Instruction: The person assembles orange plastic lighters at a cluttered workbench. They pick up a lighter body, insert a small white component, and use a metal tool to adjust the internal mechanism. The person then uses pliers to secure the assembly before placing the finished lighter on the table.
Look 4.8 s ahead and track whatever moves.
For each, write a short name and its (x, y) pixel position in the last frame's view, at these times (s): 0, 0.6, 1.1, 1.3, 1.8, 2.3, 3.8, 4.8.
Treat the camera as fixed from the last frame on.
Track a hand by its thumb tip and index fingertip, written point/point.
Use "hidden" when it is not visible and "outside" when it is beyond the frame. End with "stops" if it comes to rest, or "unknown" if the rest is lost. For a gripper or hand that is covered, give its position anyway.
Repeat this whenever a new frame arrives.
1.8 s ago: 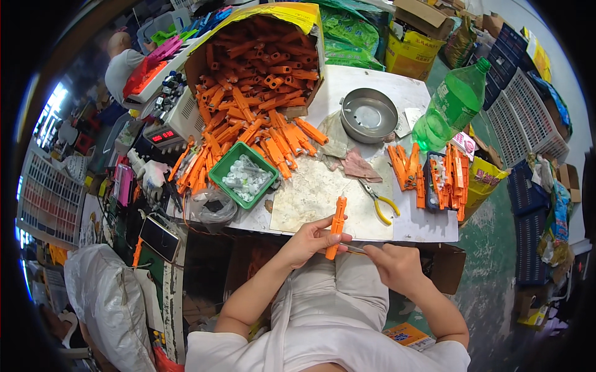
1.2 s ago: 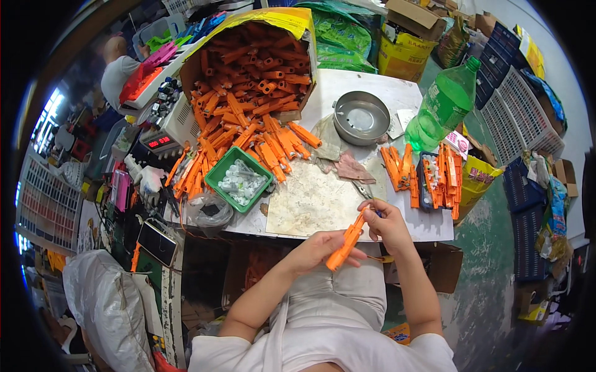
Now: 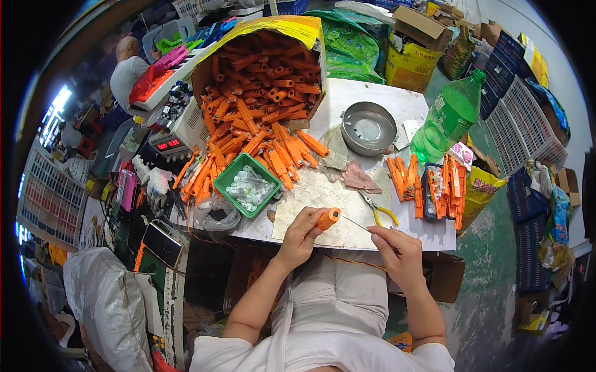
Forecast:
orange plastic lighter: (327, 219) (331, 224) (329, 225) (330, 227) (333, 228) (333, 236) (331, 230) (321, 206)
small blue-handled screwdriver: (361, 227) (360, 231) (358, 240) (357, 241) (355, 240) (358, 244) (354, 258) (368, 192)
left hand: (324, 228)/(328, 208) (317, 233)/(330, 214) (315, 234)/(329, 215) (315, 235)/(330, 217) (334, 237)/(337, 219) (338, 244)/(340, 225) (334, 236)/(334, 218) (324, 215)/(322, 200)
right hand: (373, 237)/(371, 227) (374, 243)/(367, 238) (369, 252)/(368, 241) (366, 254)/(363, 244) (366, 249)/(361, 242) (368, 249)/(359, 252) (364, 264)/(360, 260) (340, 219)/(341, 205)

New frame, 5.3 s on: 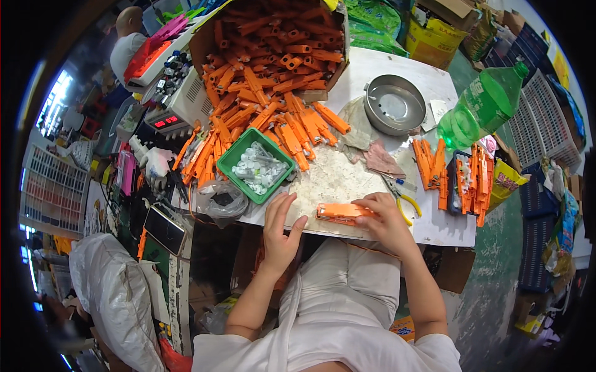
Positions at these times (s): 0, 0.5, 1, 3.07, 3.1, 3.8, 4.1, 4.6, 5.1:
orange plastic lighter: (347, 216) (343, 217) (335, 218) (339, 218) (339, 217) (346, 216) stops
orange lighter cover shell: (346, 210) (359, 176) stops
left hand: (306, 218)/(294, 196) (324, 224)/(324, 211) (327, 229)/(340, 221) (330, 214)/(331, 207) (331, 214)/(331, 207) (418, 252)/(425, 248) (459, 185)/(462, 177) (336, 127)/(333, 114) (236, 162)/(230, 158)
right hand: (359, 221)/(358, 203) (355, 224)/(358, 209) (344, 227)/(346, 213) (339, 225)/(344, 210) (339, 225)/(344, 210) (432, 244)/(431, 244) (479, 256)/(475, 258) (457, 240)/(452, 245) (413, 223)/(412, 229)

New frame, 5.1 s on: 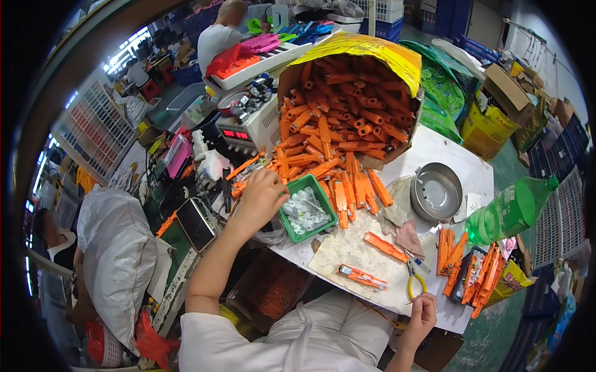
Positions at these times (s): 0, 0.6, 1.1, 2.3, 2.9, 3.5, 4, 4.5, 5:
orange lighter cover shell: (386, 247) (386, 247) (386, 247) (386, 247) (386, 247) (386, 247) (386, 247) (395, 248) (358, 275)
left hand: (287, 198)/(283, 192) (307, 222)/(309, 213) (313, 221)/(311, 219) (370, 274)/(369, 273) (364, 279)/(366, 261) (342, 288)/(346, 272) (347, 297)/(353, 278) (342, 290)/(343, 265) (337, 279)/(339, 258)
right hand: (416, 299)/(413, 304) (410, 294)/(408, 298) (404, 293)/(401, 297) (374, 279)/(382, 277) (372, 282)/(376, 276) (362, 274)/(365, 271) (359, 274)/(361, 268) (399, 259)/(400, 250) (358, 286)/(366, 272)

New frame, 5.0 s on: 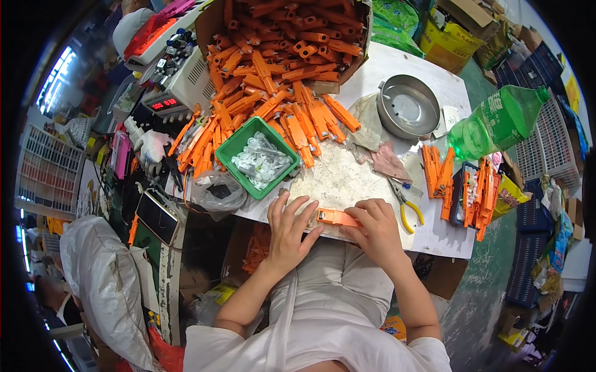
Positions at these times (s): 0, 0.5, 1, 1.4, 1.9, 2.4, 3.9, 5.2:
orange plastic lighter: (342, 219) (342, 219) (345, 223) (340, 220) (363, 234) (378, 257) (362, 229) (411, 149)
twisted test cable with yellow plug: hidden hidden hidden hidden hidden hidden (401, 262) (403, 238)
left hand: (320, 228)/(315, 204) (327, 223)/(326, 211) (327, 225)/(327, 213) (327, 222)/(327, 210) (338, 243)/(335, 228) (356, 268)/(355, 253) (359, 250)/(368, 241) (356, 202)/(353, 184)
right hand: (346, 230)/(350, 212) (345, 230)/(349, 213) (366, 229)/(381, 220) (347, 227)/(362, 212) (383, 242)/(383, 225) (409, 259)/(396, 246) (413, 259)/(410, 253) (402, 173)/(411, 183)

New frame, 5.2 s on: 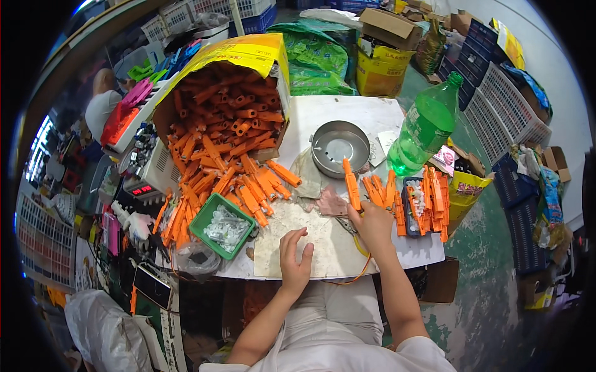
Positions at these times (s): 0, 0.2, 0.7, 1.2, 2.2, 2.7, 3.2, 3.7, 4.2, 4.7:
orange plastic lighter: hidden hidden hidden hidden hidden hidden hidden (293, 199) (309, 218) (319, 218)
twisted test cable with yellow plug: (366, 264) (364, 267) (362, 269) (362, 267) (324, 355) (338, 344) (351, 342) (365, 339) hidden hidden
left hand: (311, 245)/(304, 231) (309, 245)/(306, 235) (308, 245)/(310, 239) (311, 243)/(314, 237) (321, 243)/(322, 237) (317, 238)/(318, 231) (254, 200)/(259, 199) (300, 210)/(298, 190) (319, 219)/(306, 208) (326, 230)/(317, 213)

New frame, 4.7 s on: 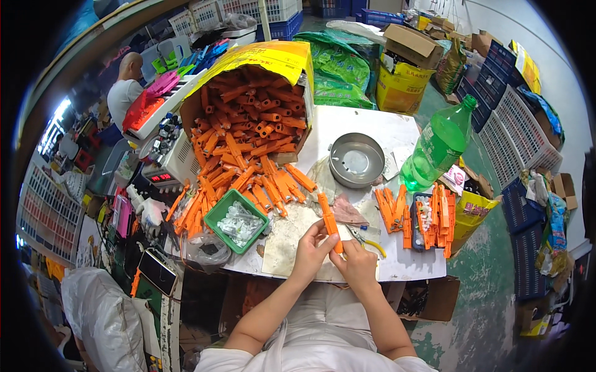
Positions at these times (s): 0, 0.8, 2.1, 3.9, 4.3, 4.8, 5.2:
small blue-handled screwdriver: (358, 226) (358, 226) (353, 258) (339, 285) (333, 287) (356, 241) (333, 252)
orange plastic lighter: (331, 223) (304, 247) (322, 267) (317, 260) (318, 263) (333, 279) (305, 256)
left hand: (337, 235)/(329, 218) (311, 257)/(310, 241) (319, 277)/(324, 259) (315, 270)/(320, 253) (315, 273)/(319, 255) (326, 281)/(337, 270) (304, 267)/(306, 244)
right hand: (330, 250)/(342, 251) (380, 278)/(382, 274) (369, 263)/(362, 266) (349, 289)/(344, 287) (347, 296)/(345, 288) (351, 253)/(350, 251) (336, 260)/(337, 261)

